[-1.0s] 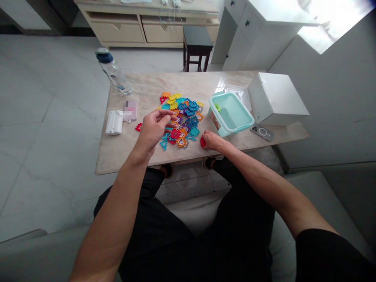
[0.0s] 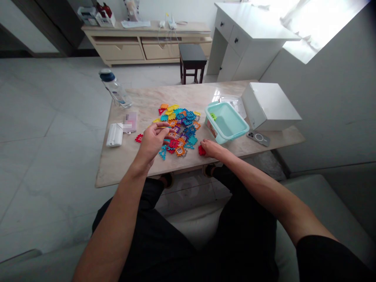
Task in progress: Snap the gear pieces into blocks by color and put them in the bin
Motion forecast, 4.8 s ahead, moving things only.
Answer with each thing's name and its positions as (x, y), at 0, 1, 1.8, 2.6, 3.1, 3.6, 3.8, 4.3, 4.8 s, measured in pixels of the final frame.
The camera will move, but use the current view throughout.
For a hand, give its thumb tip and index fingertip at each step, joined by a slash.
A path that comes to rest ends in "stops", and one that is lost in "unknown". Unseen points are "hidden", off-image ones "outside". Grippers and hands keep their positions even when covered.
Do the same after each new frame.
red gear block: (201, 150) (202, 150) (191, 143) (191, 143) (191, 144) (194, 144) (193, 142) stops
left hand: (170, 130)/(170, 127) (178, 133)/(178, 131) (197, 154)/(197, 135) (199, 151)/(198, 135) (198, 152)/(198, 133) (198, 151)/(199, 134) (200, 151)/(198, 129) (202, 150)/(199, 135) (201, 149)/(197, 133)
right hand: (205, 154)/(202, 148) (205, 151)/(204, 153) (188, 148)/(188, 148) (192, 136)/(187, 141) (191, 137)/(186, 143) (186, 145)/(185, 144) (189, 142)/(185, 141) (191, 141)/(187, 141) (193, 135)/(187, 139)

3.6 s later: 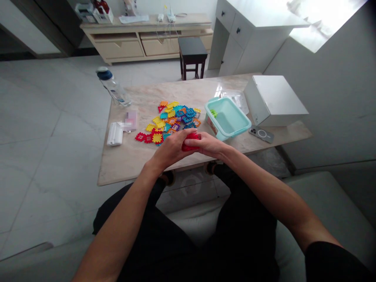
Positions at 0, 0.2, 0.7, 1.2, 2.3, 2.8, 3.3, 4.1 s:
right hand: (184, 144)/(183, 143) (186, 140)/(183, 140) (188, 139)/(185, 139) (190, 133)/(185, 138) (189, 136)/(186, 139) (188, 139)/(185, 142) (189, 140)/(184, 143) (192, 141)/(188, 141)

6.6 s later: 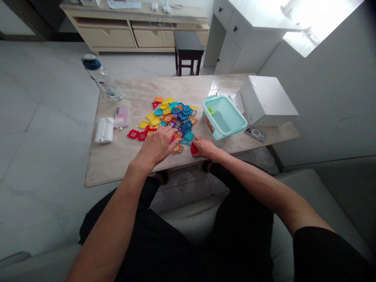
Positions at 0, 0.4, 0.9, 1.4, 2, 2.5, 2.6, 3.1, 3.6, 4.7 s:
red gear block: (194, 149) (194, 148) (194, 147) (194, 148) (190, 139) (192, 141) (192, 142) (186, 137) (189, 141) (188, 140)
left hand: (180, 140)/(178, 133) (178, 139)/(177, 133) (177, 139)/(177, 136) (177, 138)/(177, 136) (192, 153)/(191, 125) (200, 147)/(199, 132) (200, 149)/(199, 133) (198, 145)/(193, 127) (199, 149)/(198, 130) (197, 147)/(195, 127)
right hand: (194, 155)/(194, 147) (193, 152)/(193, 147) (193, 153)/(195, 147) (194, 153)/(195, 148) (184, 135)/(184, 139) (187, 134)/(185, 138) (187, 134)/(184, 138) (192, 139)/(182, 143) (188, 144)/(180, 144) (189, 147)/(183, 145)

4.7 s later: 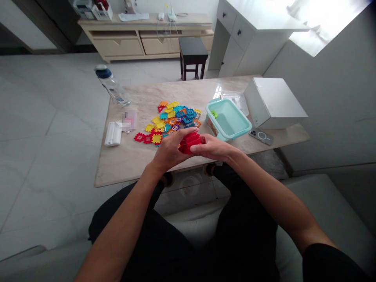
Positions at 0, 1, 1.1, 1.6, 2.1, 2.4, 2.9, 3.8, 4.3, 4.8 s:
red gear block: (190, 143) (193, 147) (193, 147) (193, 149) (193, 151) (193, 152) (193, 151) stops
left hand: (199, 150)/(197, 131) (202, 153)/(203, 131) (201, 153)/(203, 130) (202, 154)/(202, 130) (203, 158)/(204, 134) (202, 158)/(206, 136) (203, 160)/(206, 135) (202, 155)/(206, 136) stops

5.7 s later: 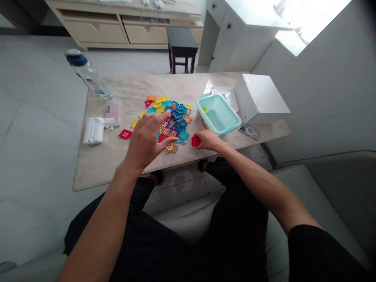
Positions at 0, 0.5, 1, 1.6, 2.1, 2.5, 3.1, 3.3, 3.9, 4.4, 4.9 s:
red gear piece: (125, 134) (125, 134) (125, 134) (125, 134) (125, 134) (125, 134) (127, 137) (127, 138) (148, 127) (175, 133) (200, 126)
left hand: (179, 141)/(171, 112) (175, 141)/(173, 119) (174, 141)/(173, 121) (175, 143)/(173, 122) (170, 136)/(164, 115) (122, 135)/(121, 126) (129, 142)/(128, 138) (129, 142)/(126, 137) (152, 128)/(151, 128) (171, 127)/(171, 132) (135, 143)/(136, 136)
right hand: (196, 146)/(197, 141) (196, 147)/(199, 143) (197, 148)/(199, 144) (197, 150)/(198, 144) (199, 152)/(198, 145) (190, 149)/(185, 126) (188, 143)/(183, 135) (189, 142)/(185, 135) (176, 141)/(170, 127) (177, 135)/(177, 136) (197, 128)/(202, 130)

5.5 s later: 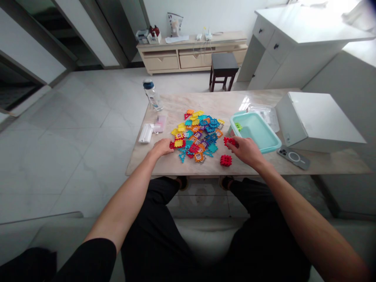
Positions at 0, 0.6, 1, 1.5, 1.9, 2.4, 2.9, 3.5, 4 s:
red gear piece: (230, 142) (218, 144) (205, 141) (204, 140) (214, 140) (215, 137) (212, 138) (209, 142) (212, 139)
red gear piece: (172, 145) (177, 140) (181, 133) (197, 132) (199, 133) (204, 135) (202, 136) (202, 143) (204, 140)
left hand: (174, 150)/(173, 147) (179, 144)/(179, 145) (189, 137)/(185, 134) (202, 134)/(195, 130) (200, 132)/(194, 130) (207, 136)/(199, 137) (209, 140)/(201, 138) (215, 146)/(204, 149) (213, 144)/(210, 142)
right hand: (227, 143)/(229, 146) (216, 144)/(221, 148) (204, 142)/(206, 144) (205, 138)/(204, 139) (213, 140)/(210, 139) (213, 135)/(214, 131) (208, 137)/(208, 136) (205, 142)/(205, 141) (209, 139)/(208, 137)

